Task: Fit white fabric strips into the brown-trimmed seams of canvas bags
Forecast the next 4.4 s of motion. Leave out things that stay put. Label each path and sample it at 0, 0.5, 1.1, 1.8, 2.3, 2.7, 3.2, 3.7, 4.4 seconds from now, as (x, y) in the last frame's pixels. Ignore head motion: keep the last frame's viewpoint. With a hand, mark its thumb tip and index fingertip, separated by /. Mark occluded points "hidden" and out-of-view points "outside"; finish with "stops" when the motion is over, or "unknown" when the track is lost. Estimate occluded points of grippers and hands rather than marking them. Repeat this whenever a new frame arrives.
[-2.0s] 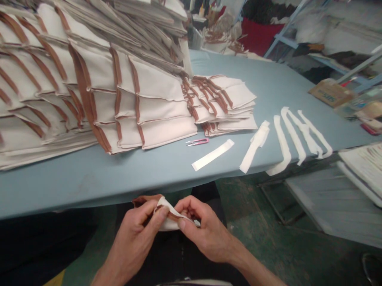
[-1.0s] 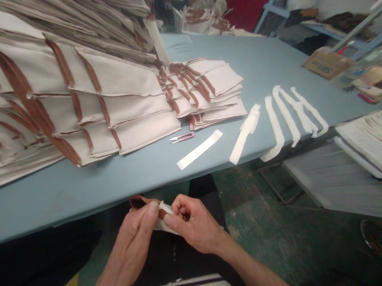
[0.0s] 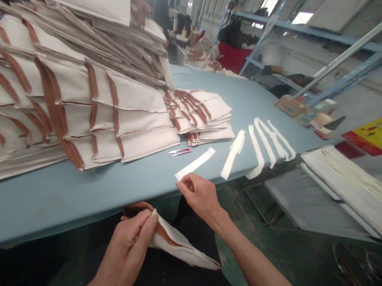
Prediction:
canvas bag with brown trim: (168, 237) (161, 224) (174, 224) (180, 224) (183, 223) (184, 222) (183, 223) (181, 220) (174, 239)
white fabric strip: (195, 164) (195, 163) (196, 163) (199, 160) (214, 144) (229, 121) (239, 107) (214, 149) (175, 210)
white fabric strip: hidden hidden hidden (188, 169) (195, 163) (200, 150) (201, 167) (198, 170) (198, 170)
left hand: (156, 216)/(150, 245) (154, 202)/(150, 223) (175, 190)/(173, 184) (181, 186)/(180, 173) (181, 186)/(179, 174) (180, 186)/(179, 174) (181, 187)/(179, 174) (175, 185)/(173, 181) (188, 204)/(188, 187)
right hand: (177, 183)/(182, 187) (185, 172)/(186, 173) (186, 169)/(186, 173) (203, 151)/(202, 163) (232, 129)/(228, 130) (246, 106)/(241, 108) (244, 106)/(242, 102) (216, 126)/(219, 138) (196, 168)/(201, 189)

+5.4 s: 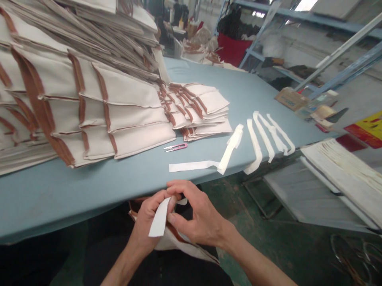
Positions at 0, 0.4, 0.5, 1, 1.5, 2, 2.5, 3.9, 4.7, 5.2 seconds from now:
canvas bag with brown trim: (171, 238) (171, 241) (171, 241) (169, 241) (165, 243) (166, 243) (163, 243) (159, 241) (162, 238) (163, 236)
white fabric strip: (165, 208) (157, 205) (160, 202) (171, 195) (171, 193) (173, 193) (165, 206) (164, 211) (169, 204) (171, 196)
left hand: (177, 200)/(181, 203) (179, 203)/(182, 204) (180, 201)/(182, 203) (182, 203)/(179, 216) (179, 205)/(179, 215) (181, 206)/(179, 213) (169, 206)/(169, 213) (163, 206)/(161, 218) (168, 205)/(170, 210) (163, 203)/(167, 205)
right hand: (171, 215)/(166, 196) (165, 206)/(159, 212) (168, 201)/(163, 208) (174, 187)/(173, 200) (173, 184)/(176, 199) (175, 184)/(178, 198) (168, 201)/(169, 207) (165, 214)/(158, 209) (162, 206)/(161, 205) (171, 191)/(170, 203)

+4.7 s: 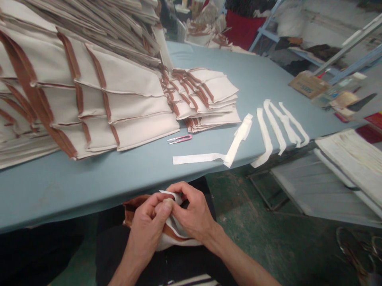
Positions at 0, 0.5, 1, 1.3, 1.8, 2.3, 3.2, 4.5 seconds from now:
canvas bag with brown trim: (166, 230) (167, 229) (167, 236) (166, 236) (164, 242) (158, 239) (162, 217) (155, 221)
white fabric strip: (173, 197) (175, 189) (170, 205) (171, 204) (169, 208) (168, 212) (165, 206) (169, 208)
left hand: (172, 198)/(174, 203) (166, 197)/(171, 198) (163, 202)/(162, 224) (161, 202)/(161, 223) (166, 232)/(154, 253) (163, 239)/(162, 258) (165, 201)/(169, 207) (148, 197)/(162, 210)
right hand: (166, 199)/(165, 198) (175, 184)/(174, 195) (171, 199)/(172, 212) (173, 199)/(172, 212) unknown

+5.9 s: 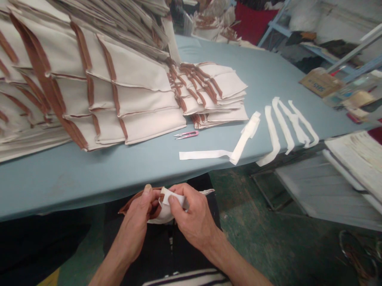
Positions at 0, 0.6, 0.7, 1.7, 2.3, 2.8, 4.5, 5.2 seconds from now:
canvas bag with brown trim: (161, 209) (161, 211) (161, 212) (159, 203) (154, 214) (158, 235) (164, 229) (164, 226)
white fabric strip: (174, 198) (173, 199) (173, 200) (167, 195) (176, 214) (180, 244) (177, 242) (177, 236)
right hand: (173, 197)/(171, 202) (172, 198)/(169, 202) (171, 199)/(169, 202) (166, 197)/(166, 203) (200, 224)/(199, 233) (151, 223)/(142, 168) (174, 210)/(177, 218) (172, 208)/(185, 211)

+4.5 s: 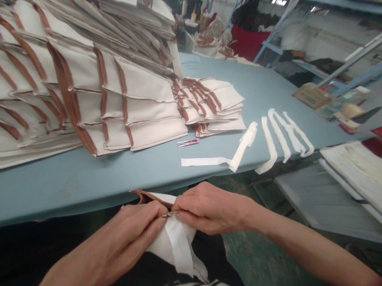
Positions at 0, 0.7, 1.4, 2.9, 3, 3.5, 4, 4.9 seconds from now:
canvas bag with brown trim: (168, 232) (168, 229) (164, 226) (167, 226) (166, 226) (163, 230) (160, 228) (163, 230)
white fabric strip: (180, 245) (180, 238) (178, 236) (181, 238) (180, 236) (178, 234) (175, 232) (178, 249)
left hand: (157, 222)/(165, 224) (164, 212)/(171, 219) (160, 217)/(171, 209) (163, 212)/(171, 209) (164, 215)/(171, 213) (173, 204)/(162, 225) (168, 204)/(161, 222) (165, 219)/(162, 240)
right hand: (178, 213)/(180, 221) (176, 211)/(188, 214) (170, 212)/(179, 214) (166, 207)/(181, 213) (166, 206)/(181, 212) (165, 203)/(179, 210) (163, 206)/(175, 213) (170, 224)/(176, 231)

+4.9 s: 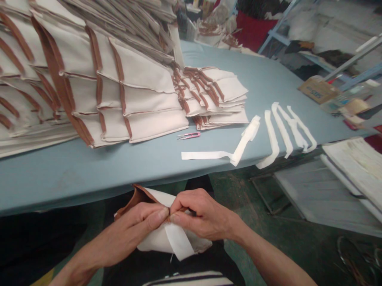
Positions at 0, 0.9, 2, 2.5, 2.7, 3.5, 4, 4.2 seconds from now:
canvas bag with brown trim: (162, 222) (161, 219) (169, 228) (165, 227) (163, 226) (160, 226) (162, 222) (162, 221)
white fabric strip: (178, 241) (179, 246) (179, 255) (179, 261) (178, 261) (175, 240) (177, 243) (178, 244)
left hand: (165, 212)/(162, 231) (174, 225)/(162, 246) (175, 224)/(160, 256) (168, 233)/(173, 249) (168, 231)/(165, 253) (168, 209)/(156, 231) (177, 214)/(161, 237) (175, 216)/(163, 243)
right hand: (170, 217)/(176, 223) (172, 218)/(176, 230) (173, 216)/(180, 223) (152, 240)/(184, 233) (154, 243)/(185, 233) (168, 215)/(175, 224) (173, 218)/(178, 228) (172, 218)/(177, 228)

